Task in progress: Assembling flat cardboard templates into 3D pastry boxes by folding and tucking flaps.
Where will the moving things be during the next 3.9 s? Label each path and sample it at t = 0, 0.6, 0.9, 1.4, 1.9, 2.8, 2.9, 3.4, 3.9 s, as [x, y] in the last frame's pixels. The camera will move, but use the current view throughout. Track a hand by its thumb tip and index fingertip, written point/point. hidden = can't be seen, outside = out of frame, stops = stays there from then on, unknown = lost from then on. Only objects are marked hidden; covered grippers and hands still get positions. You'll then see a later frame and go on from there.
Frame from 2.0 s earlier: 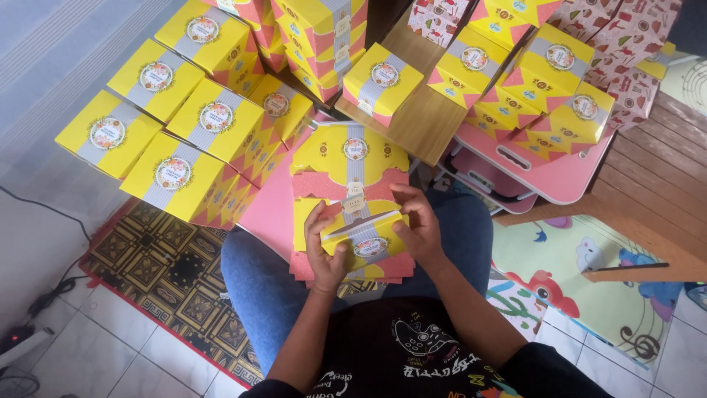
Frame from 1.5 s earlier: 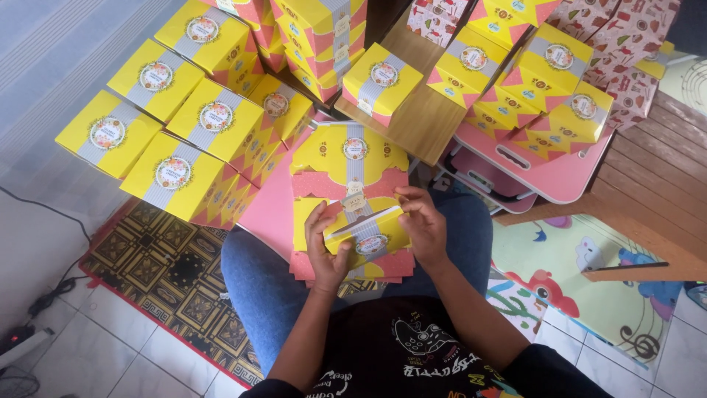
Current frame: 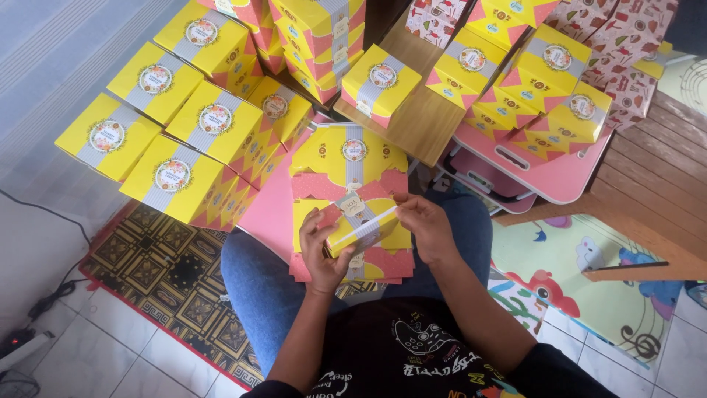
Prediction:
yellow and pink pastry box: [360, 226] [362, 227] [362, 227] [365, 226] [365, 226] [367, 236] stops
left hand: [355, 246]/[338, 227] [357, 248]/[341, 232] [359, 249]/[341, 231] [367, 251]/[350, 237] [368, 252]/[352, 240] [347, 243]/[338, 224] [346, 241]/[339, 221] [338, 231]/[342, 220] [364, 244]/[342, 205]
right hand: [396, 213]/[399, 212] [396, 217]/[404, 216] [397, 217]/[404, 216] [398, 214]/[401, 208] [398, 214]/[401, 209] [403, 222]/[399, 182] [405, 228]/[391, 189] [398, 212]/[388, 200] [386, 230]/[386, 206]

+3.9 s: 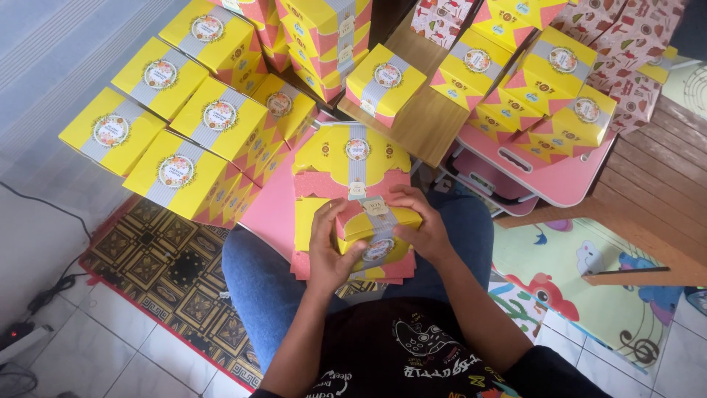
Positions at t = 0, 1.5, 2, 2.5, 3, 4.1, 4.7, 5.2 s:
yellow and pink pastry box: [374, 232] [369, 173] [327, 130] [312, 126] [298, 114] [269, 93] stops
left hand: [368, 242]/[346, 203] [323, 210]/[313, 195] [345, 214]/[325, 196] stops
right hand: [389, 228]/[389, 204] [388, 181]/[387, 184] [336, 143]/[346, 157] [318, 139]/[332, 151] [320, 121]/[335, 135] [298, 132]/[304, 109] [375, 116]/[384, 96] [390, 199]/[391, 187]

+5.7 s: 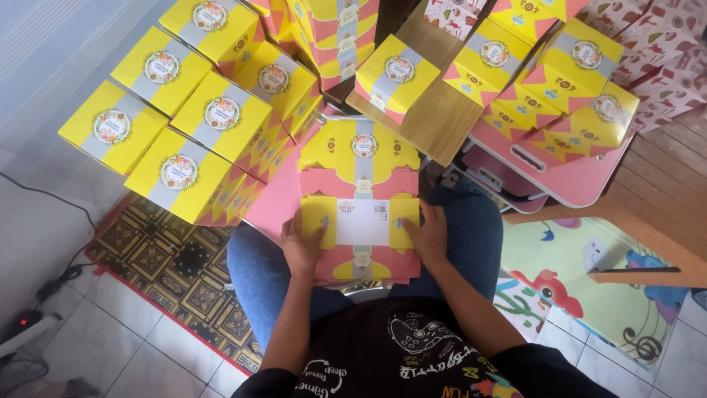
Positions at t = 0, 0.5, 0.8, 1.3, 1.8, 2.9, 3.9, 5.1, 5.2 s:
flat yellow and pink box template: [362, 202] [357, 202] [362, 205] [365, 208] [375, 207] [372, 169] [344, 207] [339, 204] [338, 203]
left hand: [326, 230]/[300, 209] [315, 226]/[297, 214] [314, 228]/[302, 220] [297, 232]/[303, 223] [334, 243]/[324, 225] [318, 231]/[313, 214] [354, 259]/[360, 241] [359, 228]/[346, 229] [359, 227]/[342, 223]
right hand: [400, 222]/[417, 203] [408, 213]/[416, 211] [415, 212]/[419, 209] [412, 209]/[413, 209] [426, 191]/[420, 186] [427, 176]/[423, 165] [366, 256]/[365, 246] [382, 220]/[391, 203] [382, 220]/[391, 202]

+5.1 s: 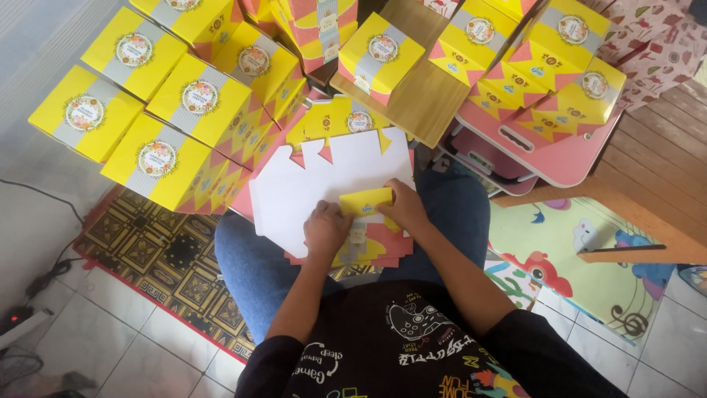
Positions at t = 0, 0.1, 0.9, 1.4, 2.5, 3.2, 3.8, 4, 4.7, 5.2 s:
left hand: [352, 217]/[338, 218] [352, 216]/[335, 212] [355, 214]/[351, 212] [347, 210]/[343, 188] [353, 213]/[334, 170] [351, 196]/[344, 170] [352, 197]/[351, 165] [350, 196]/[358, 166] [353, 197]/[361, 172] [347, 206]/[358, 176]
right hand: [375, 209]/[384, 191] [375, 209]/[384, 190] [371, 210]/[367, 208] [359, 165]/[355, 156] [351, 197]/[347, 172] [352, 199]/[346, 172] [360, 181]/[358, 159] [375, 165]/[375, 141] [385, 163]/[386, 127] [384, 169]/[381, 132]

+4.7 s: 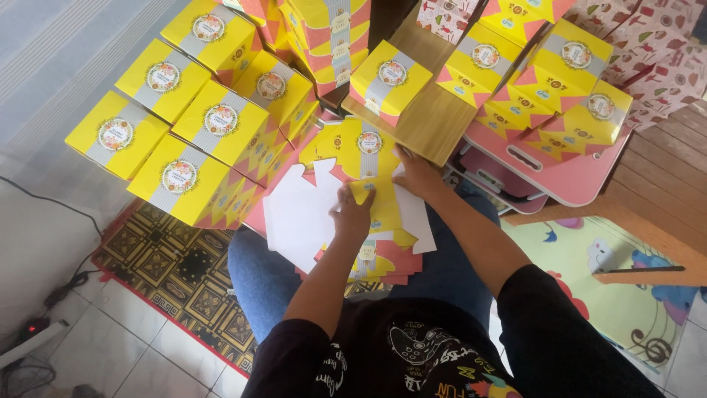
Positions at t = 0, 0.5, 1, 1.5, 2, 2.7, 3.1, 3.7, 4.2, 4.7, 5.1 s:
left hand: [364, 213]/[372, 189] [358, 222]/[369, 193] [357, 222]/[366, 195] [358, 224]/[367, 194] [358, 223]/[367, 195] [357, 222]/[366, 195] [355, 225]/[366, 194] [364, 237]/[371, 206] [376, 230]/[373, 203] stops
right hand: [395, 180]/[397, 145] [395, 186]/[392, 151] [402, 182]/[402, 182] [382, 212]/[390, 181] [391, 253]/[394, 204] [423, 248]/[406, 229] [411, 239]/[405, 224] [401, 232]/[403, 210] [404, 230]/[430, 196] [398, 228]/[383, 207] [379, 221]/[371, 198]

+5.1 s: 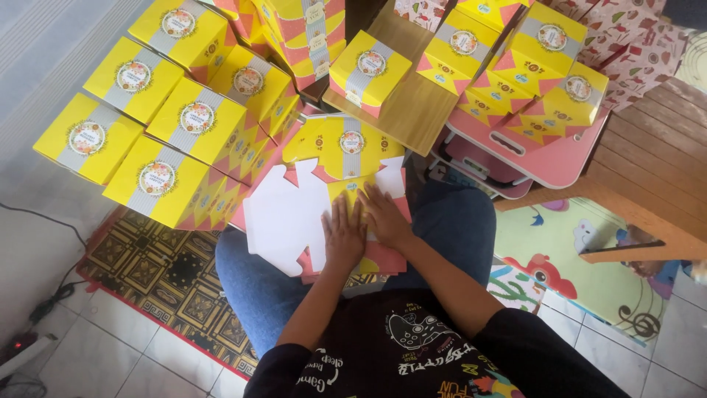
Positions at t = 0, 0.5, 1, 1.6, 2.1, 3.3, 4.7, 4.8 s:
left hand: [365, 224]/[358, 198] [344, 226]/[349, 212] [321, 276]/[308, 233] [322, 278]/[307, 231] [307, 254]/[310, 236] [312, 240]/[301, 230] [316, 241]/[312, 228] [316, 241]/[312, 228]
right hand: [366, 214]/[357, 191] [357, 220]/[354, 195] [357, 220]/[344, 202] [334, 253]/[323, 231] [329, 239]/[324, 225] [328, 235]/[323, 204] [309, 187]/[310, 178] [310, 197]/[308, 182]

